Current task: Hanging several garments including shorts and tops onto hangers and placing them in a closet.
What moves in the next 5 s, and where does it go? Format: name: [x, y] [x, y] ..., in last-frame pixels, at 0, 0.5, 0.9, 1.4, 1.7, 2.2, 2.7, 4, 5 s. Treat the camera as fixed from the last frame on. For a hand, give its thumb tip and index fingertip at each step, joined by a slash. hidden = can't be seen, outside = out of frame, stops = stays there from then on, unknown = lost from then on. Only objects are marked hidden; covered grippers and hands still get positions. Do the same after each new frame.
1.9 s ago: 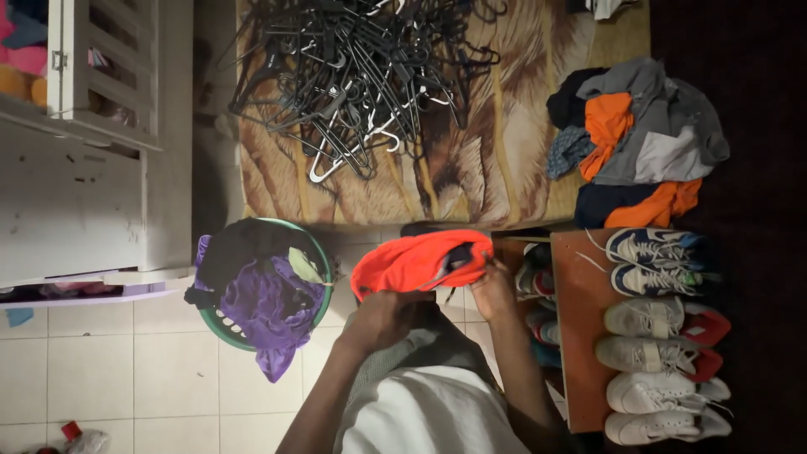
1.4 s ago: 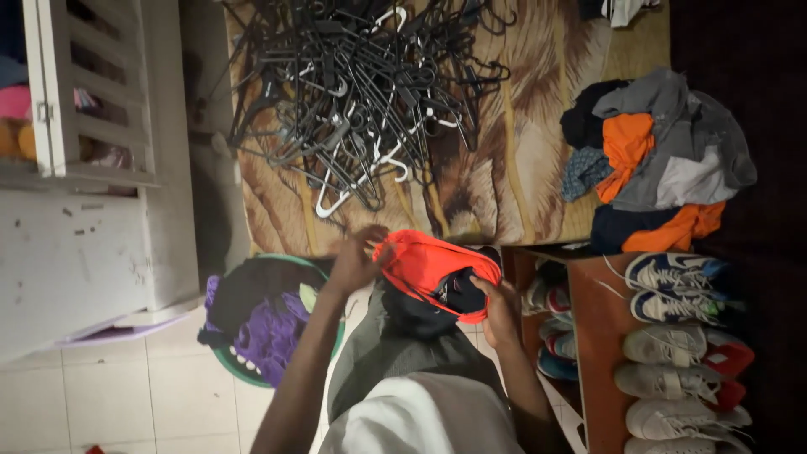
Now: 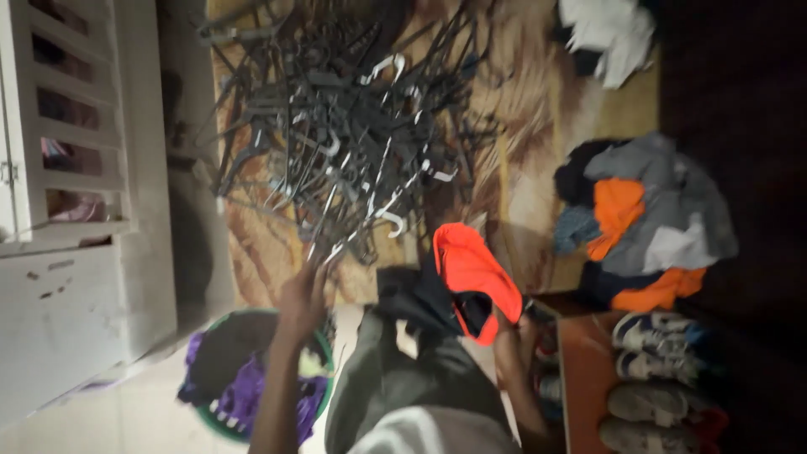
black hoodie with orange-lined hood: [456, 290] [447, 317] [420, 394] [504, 377] [512, 347] [484, 335] [507, 346] [520, 333] [447, 343]
dark gray plastic hanger: [325, 246] [426, 375] [450, 401] [519, 401] [539, 362] [510, 314] [568, 327] [608, 338] [509, 332]
left hand: [323, 271]/[322, 261] [416, 408]/[423, 377] [441, 389]/[440, 391] [423, 412]/[464, 407] [466, 406]/[478, 364] [476, 426]/[499, 413] [427, 372]/[380, 336] [438, 354]/[446, 339] [486, 391]/[477, 356]
right hand: [504, 303]/[499, 312] [464, 362]/[463, 381] outside/[492, 446] [587, 358]/[591, 380] [608, 333]/[602, 339] [527, 315]/[528, 313] [610, 319]/[602, 323] [651, 319]/[650, 338] [498, 358]/[498, 346]

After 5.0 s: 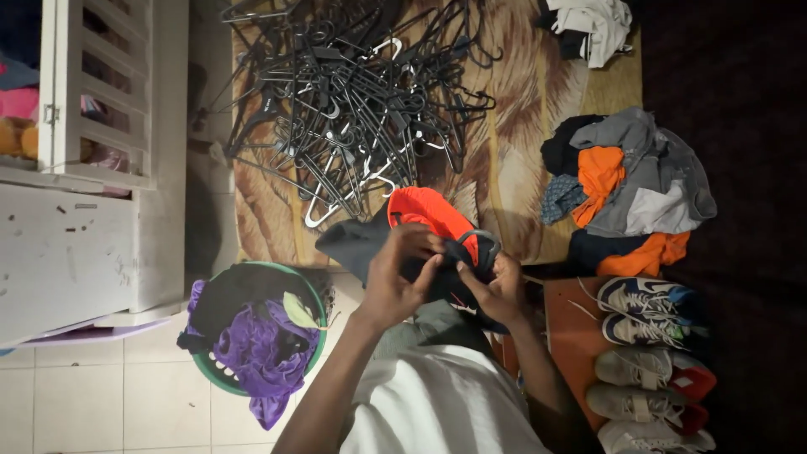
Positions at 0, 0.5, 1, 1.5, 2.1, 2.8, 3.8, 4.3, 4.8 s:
black hoodie with orange-lined hood: [410, 240] [432, 234] [423, 241] [419, 243] [440, 248] [453, 259] [434, 244] [413, 263] [364, 312]
dark gray plastic hanger: [469, 242] [474, 250] [470, 253] [445, 273] [475, 253] [515, 283] [432, 261] [422, 293] [385, 334]
left hand: [437, 261]/[431, 234] [413, 274]/[410, 276] [425, 276]/[417, 251] [434, 305]/[432, 299] [393, 323]/[406, 278] [324, 259]/[309, 228] [360, 292]/[368, 261] [357, 326]/[363, 288] [343, 406]/[315, 391]
right hand: [459, 266]/[460, 256] [467, 265]/[472, 257] [459, 262]/[467, 264] [443, 288]/[464, 280] [476, 266]/[488, 269] [566, 271]/[543, 268] [530, 283]/[532, 245] [521, 275]/[504, 261] [447, 274]/[430, 265]

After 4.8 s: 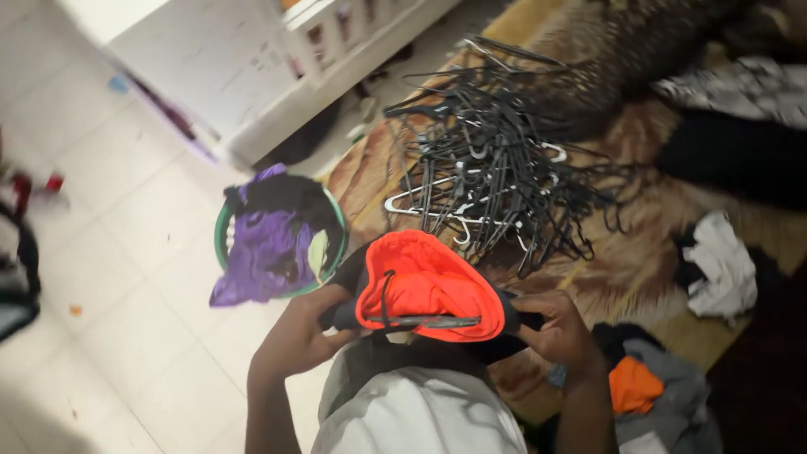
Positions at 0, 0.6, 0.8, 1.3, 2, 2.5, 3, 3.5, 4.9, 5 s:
black hoodie with orange-lined hood: [426, 293] [259, 378] [194, 437] outside outside outside outside outside outside outside
dark gray plastic hanger: [426, 322] [254, 412] outside outside outside outside outside outside outside outside
left hand: [359, 338]/[350, 310] outside outside outside outside outside outside outside outside outside
right hand: [505, 327]/[499, 307] [344, 347]/[326, 336] [275, 378]/[250, 378] outside outside outside outside outside outside outside

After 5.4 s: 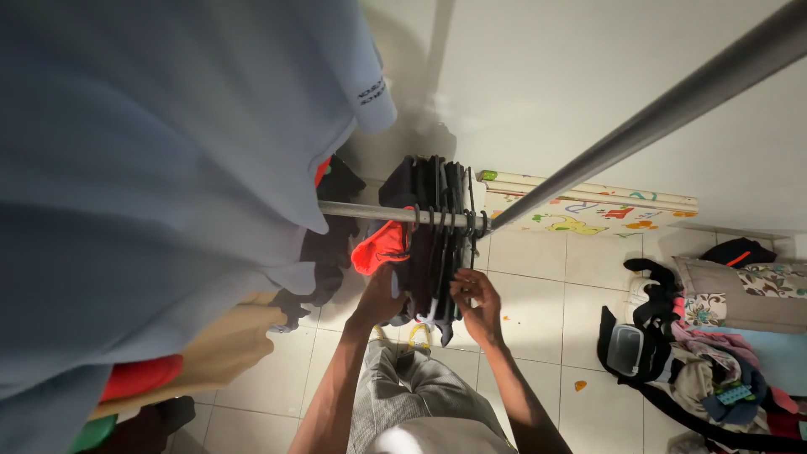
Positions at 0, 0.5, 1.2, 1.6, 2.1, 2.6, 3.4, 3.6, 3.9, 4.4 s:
black hoodie with orange-lined hood: [391, 250] [393, 299] [393, 299] [393, 299] hidden hidden hidden hidden hidden hidden
left hand: [406, 297]/[391, 265] [455, 332]/[449, 302] outside outside outside outside outside outside outside outside
right hand: [453, 294]/[460, 272] [463, 302]/[449, 293] outside/[511, 452] outside outside outside outside outside outside outside

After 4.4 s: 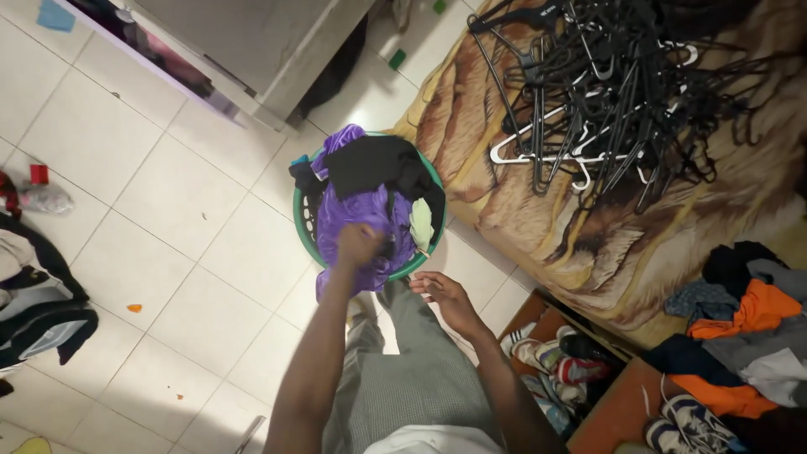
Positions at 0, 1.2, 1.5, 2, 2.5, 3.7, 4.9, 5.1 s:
purple velvet garment: [363, 230] [652, 447] [672, 452] outside [567, 302] [548, 237] [555, 229] [564, 236]
black plastic hanger: hidden hidden hidden hidden hidden [534, 136] [556, 78] [558, 86]
left hand: [381, 232]/[373, 240] outside [480, 446]/[478, 426] [522, 311]/[522, 347] [582, 327]/[605, 314] [533, 168]/[524, 154] [565, 68]/[554, 84] [561, 69]/[557, 64]
right hand: [428, 282]/[416, 277] outside outside outside [654, 443]/[637, 419] [646, 260]/[642, 251] [662, 239]/[652, 232] [680, 249]/[667, 243]

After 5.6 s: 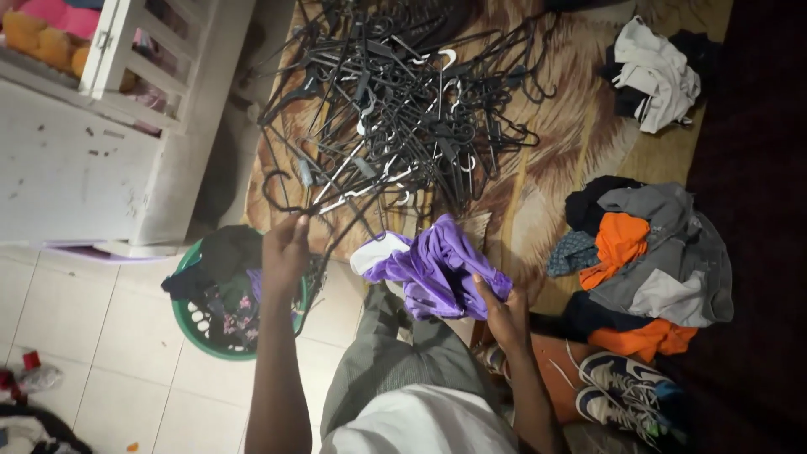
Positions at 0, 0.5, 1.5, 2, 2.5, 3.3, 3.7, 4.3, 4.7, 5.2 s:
purple velvet garment: [435, 270] [439, 276] [444, 295] [481, 239] [469, 259] [451, 220] [434, 244] [465, 262] [480, 272] [477, 280]
black plastic hanger: [322, 224] [356, 232] [358, 202] [366, 259] [419, 266] [357, 301] [401, 302] [491, 228] [518, 264] [524, 276]
left hand: [302, 220]/[309, 219] [344, 225]/[354, 231] [345, 211]/[346, 197] [343, 267]/[351, 256] [434, 281]/[439, 279] [392, 294]/[394, 303] [406, 307]/[415, 285] [393, 275]/[391, 280] [396, 254]/[399, 248] [373, 233]/[390, 240]
right hand: [477, 277]/[472, 273] [478, 276]/[473, 276] [482, 263]/[480, 261] [536, 237]/[528, 228] [476, 294]/[457, 287] [421, 302]/[446, 252] [432, 313]/[463, 243] [531, 256]/[525, 250] [575, 284]/[574, 271] [581, 284]/[579, 272]

